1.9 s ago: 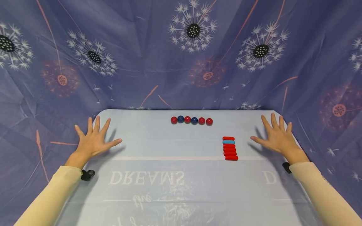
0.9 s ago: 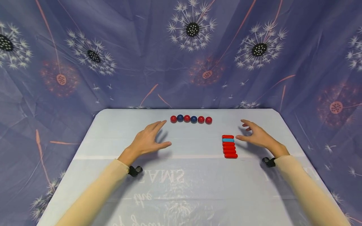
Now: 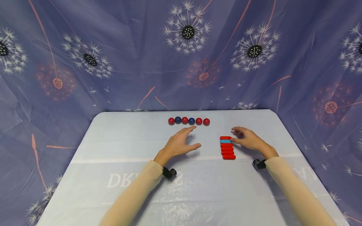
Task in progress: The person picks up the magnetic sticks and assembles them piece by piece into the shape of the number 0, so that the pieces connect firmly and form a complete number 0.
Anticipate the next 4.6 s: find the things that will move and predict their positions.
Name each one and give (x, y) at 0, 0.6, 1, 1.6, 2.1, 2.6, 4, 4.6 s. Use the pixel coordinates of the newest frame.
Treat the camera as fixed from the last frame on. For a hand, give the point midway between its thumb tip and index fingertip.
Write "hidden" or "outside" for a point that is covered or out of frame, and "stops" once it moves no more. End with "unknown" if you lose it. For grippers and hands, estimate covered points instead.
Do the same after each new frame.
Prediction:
red magnetic stick: (226, 137) (226, 137) (226, 138) (222, 136) (213, 135) (203, 134) (187, 138) (187, 139)
left hand: (199, 137) (211, 136) (215, 137) (217, 136) (211, 136) (202, 134) (184, 138) (183, 139)
right hand: (233, 136) (232, 137) (230, 138) (227, 136) (216, 136) (207, 134) (189, 139) (189, 140)

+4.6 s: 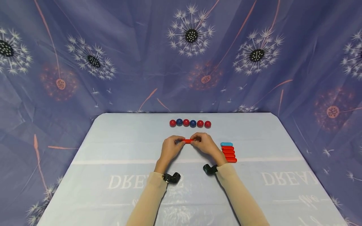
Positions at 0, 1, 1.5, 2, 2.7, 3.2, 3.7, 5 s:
red magnetic ball: (208, 124) (208, 124) (208, 124) (208, 124) (207, 124) (206, 127) (201, 131) (196, 138)
right hand: (191, 142) (193, 138) (205, 123) (208, 121) (208, 124) (207, 126) (203, 131) (196, 139)

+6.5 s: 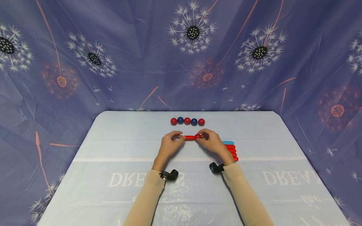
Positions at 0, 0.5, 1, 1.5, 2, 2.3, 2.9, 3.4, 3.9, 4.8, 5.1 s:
red magnetic ball: (174, 121) (174, 121) (174, 121) (174, 121) (174, 121) (173, 122) (173, 125) (174, 130) (177, 135) stops
left hand: (183, 136) (175, 124) (174, 120) (174, 119) (174, 121) (173, 121) (172, 125) (174, 131) (177, 136) stops

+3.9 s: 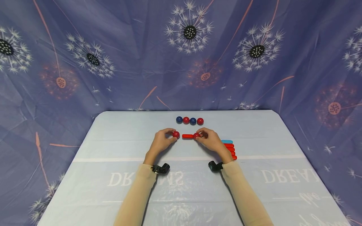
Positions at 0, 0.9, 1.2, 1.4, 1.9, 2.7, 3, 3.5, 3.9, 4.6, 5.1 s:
right hand: (196, 136) (196, 136) (196, 136) (196, 136) (199, 135) (224, 137) (230, 138) (230, 140) (228, 142) stops

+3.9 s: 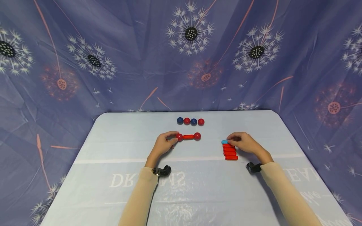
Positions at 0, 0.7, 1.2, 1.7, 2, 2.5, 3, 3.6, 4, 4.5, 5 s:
light blue magnetic stick: (227, 142) (226, 141) (224, 140) (215, 137) (209, 136) (200, 137) (193, 139) (190, 140) (187, 142) stops
right hand: (229, 142) (229, 142) (227, 140) (217, 137) (211, 137) (201, 138) (195, 139) (192, 140) (188, 142) stops

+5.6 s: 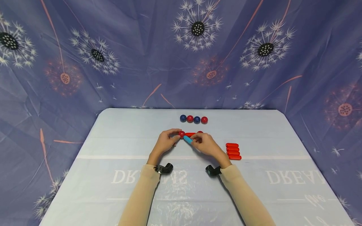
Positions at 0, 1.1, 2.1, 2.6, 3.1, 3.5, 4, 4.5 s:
right hand: (192, 142) (184, 144) (184, 144) (184, 145) (186, 143) (193, 137) (205, 124) (210, 117)

